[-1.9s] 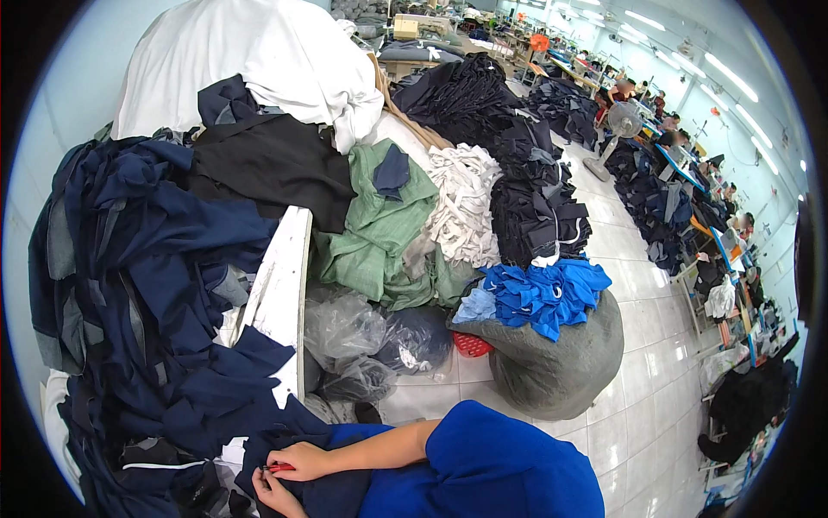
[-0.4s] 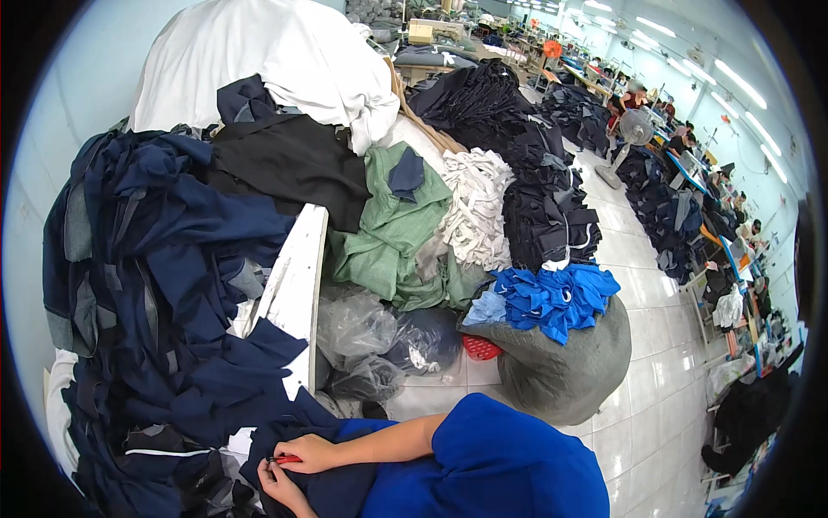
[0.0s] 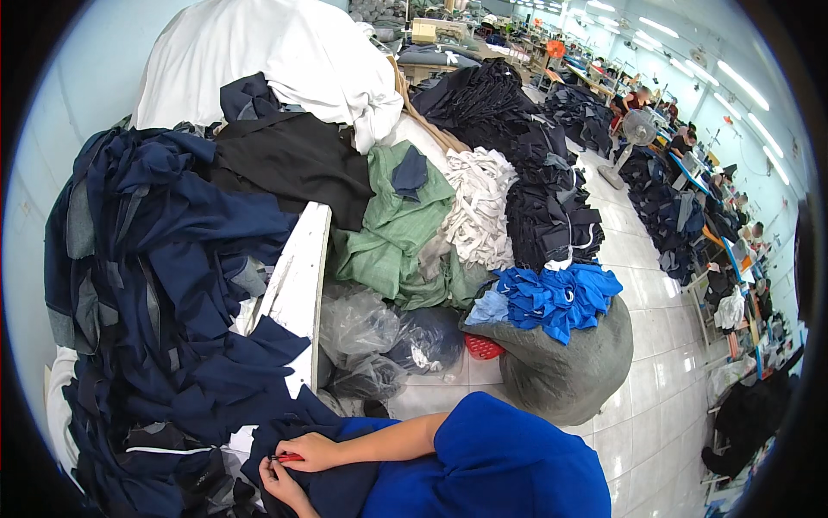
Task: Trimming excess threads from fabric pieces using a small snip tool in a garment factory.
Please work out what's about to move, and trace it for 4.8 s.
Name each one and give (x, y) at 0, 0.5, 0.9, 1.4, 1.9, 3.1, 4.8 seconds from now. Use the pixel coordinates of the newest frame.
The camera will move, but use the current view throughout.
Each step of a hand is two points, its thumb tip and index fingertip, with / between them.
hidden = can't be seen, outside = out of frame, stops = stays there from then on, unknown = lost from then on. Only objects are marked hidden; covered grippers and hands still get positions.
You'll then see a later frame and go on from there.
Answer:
red thread snips: (290, 457) (289, 458) (298, 458) (311, 457) (302, 484) stops
navy blue garment: (323, 464) (323, 470) (328, 479) (300, 493) (291, 512) stops
left hand: (273, 462)/(267, 456) (273, 460)/(268, 456) (282, 461)/(276, 457) (293, 477)/(291, 471) (288, 502)/(282, 496) (286, 507)/(277, 504) (286, 508)/(278, 505)
right hand: (285, 464)/(283, 454) (285, 464)/(281, 455) (294, 464)/(287, 454) (304, 465)/(294, 459) (301, 484)/(291, 480) stops

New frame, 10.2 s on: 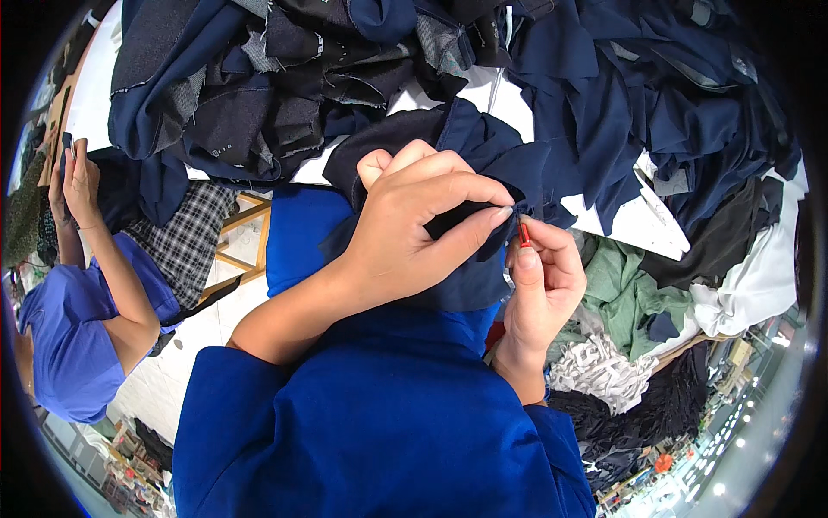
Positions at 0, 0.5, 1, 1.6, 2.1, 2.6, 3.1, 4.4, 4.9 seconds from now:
red thread snips: (524, 237) (548, 246) (609, 272) (572, 256) (591, 243) (557, 265) (549, 259) (549, 261) (566, 261)
navy blue garment: (449, 214) (448, 215) (450, 215) (469, 202) (474, 202) (472, 201) (462, 211) (462, 217) (468, 203)
left hand: (481, 216)/(492, 202) (483, 221)/(490, 209) (488, 225)/(493, 218) (493, 230)/(502, 225) (500, 234)/(508, 226) (499, 234)/(504, 226) (494, 227)/(498, 217) (494, 227)/(499, 217) (495, 232)/(500, 223)
right hand: (513, 251)/(524, 224) (545, 258)/(556, 217) (574, 239)/(577, 229) (543, 242)/(542, 234) (575, 236)/(563, 229) (522, 235)/(537, 226) (534, 253)/(567, 225) (522, 249)/(554, 229) (531, 246)/(563, 219)

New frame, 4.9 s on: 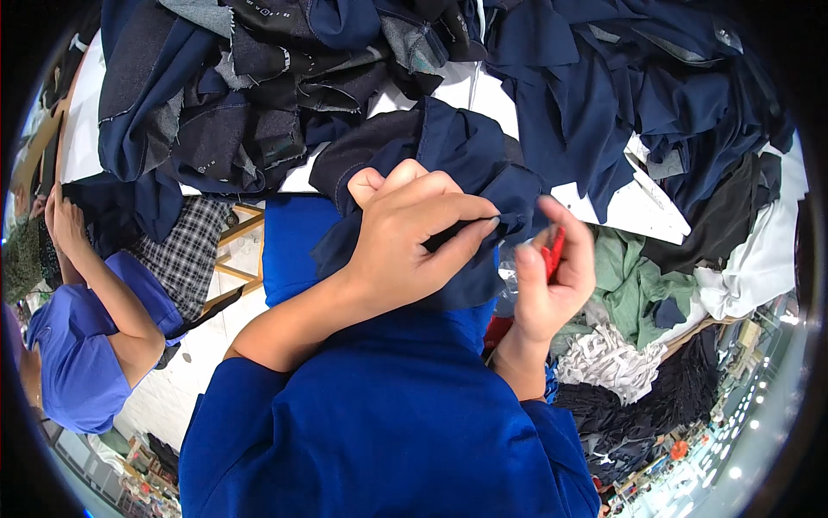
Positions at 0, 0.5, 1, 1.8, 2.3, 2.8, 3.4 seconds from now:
red thread snips: (552, 253) (631, 246) (555, 251) (553, 254) (595, 247) (547, 255) (543, 245)
right hand: (515, 239)/(546, 209) (609, 223)/(598, 231) (517, 226)/(525, 218) (520, 231)/(530, 224) (573, 221)/(572, 222) (518, 227)/(526, 217) (515, 224)/(519, 212)

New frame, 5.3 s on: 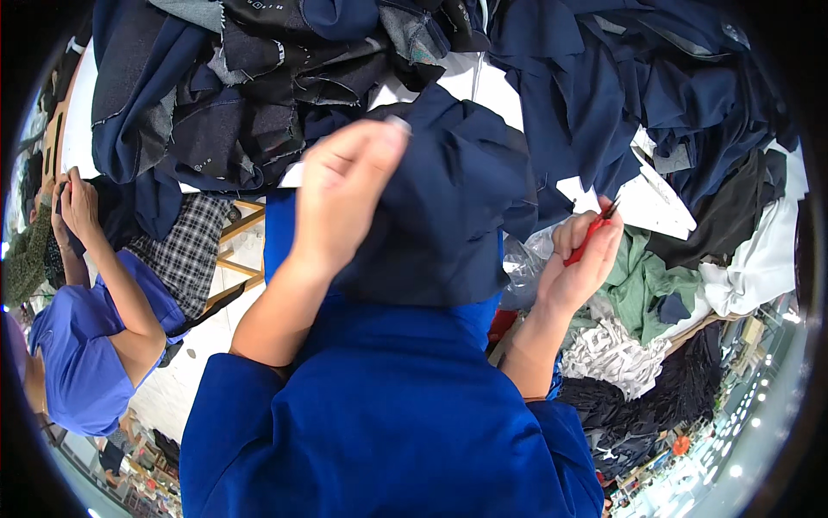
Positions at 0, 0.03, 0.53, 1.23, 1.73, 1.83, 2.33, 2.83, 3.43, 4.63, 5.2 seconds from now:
red thread snips: (590, 234) (594, 235) (567, 226) (512, 218) (688, 283) (672, 273) (587, 230) (528, 222) (647, 231) (541, 207) (547, 220)
navy blue garment: (433, 201) (430, 201) (393, 169) (291, 158) (371, 169) (452, 218) (441, 176) (400, 154) (432, 144) (431, 196) (437, 194)
left hand: (387, 135)/(404, 141) (362, 120)/(382, 121) (242, 110)/(193, 54) (59, 193)/(86, 118) (29, 262)/(56, 196) (62, 318)/(117, 269) (392, 184)/(406, 135) (154, 95)/(176, 78) (77, 153)/(105, 157) (461, 384)/(496, 348) (459, 246)/(456, 233)
right hand: (608, 225)/(599, 197) (618, 227)/(606, 197) (552, 209)/(536, 229) (472, 233)/(499, 215) (677, 263)/(677, 257) (710, 285)/(704, 243) (593, 201)/(583, 198) (502, 211)/(524, 213) (646, 198)/(652, 191) (548, 187)/(512, 160) (573, 189)/(549, 165)

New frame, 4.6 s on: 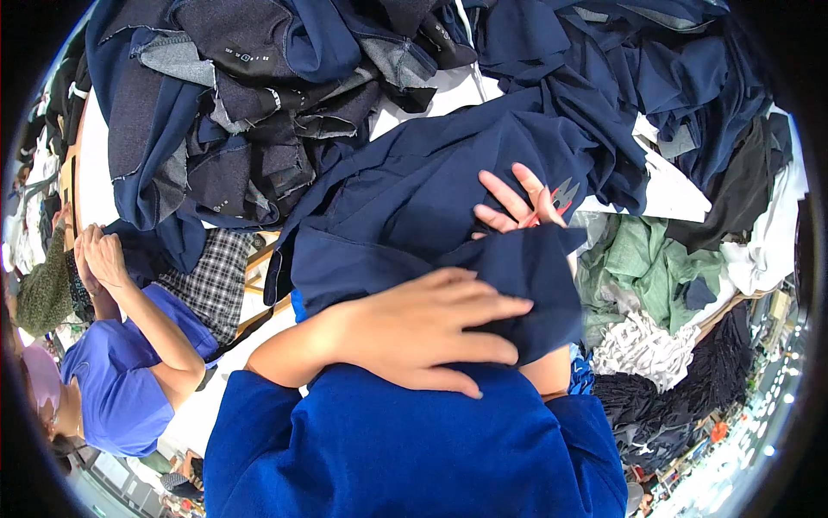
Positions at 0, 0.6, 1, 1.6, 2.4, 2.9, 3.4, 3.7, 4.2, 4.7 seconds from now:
red thread snips: (546, 210) (554, 222) (606, 249) (528, 245) (533, 249) (541, 251) (537, 246) stops
left hand: (476, 390)/(509, 353) (469, 257)/(465, 245) (478, 244)/(478, 234) (460, 238)/(469, 223) (469, 246)/(472, 236) (467, 257)/(468, 244) (472, 245)/(483, 228) stops
right hand: (550, 189)/(513, 167) (576, 188)/(550, 167) (579, 229)/(567, 203) (514, 248)/(517, 221) (509, 255)/(520, 226) (508, 248)/(511, 250) (507, 250)/(510, 235) (505, 246)/(508, 229) stops

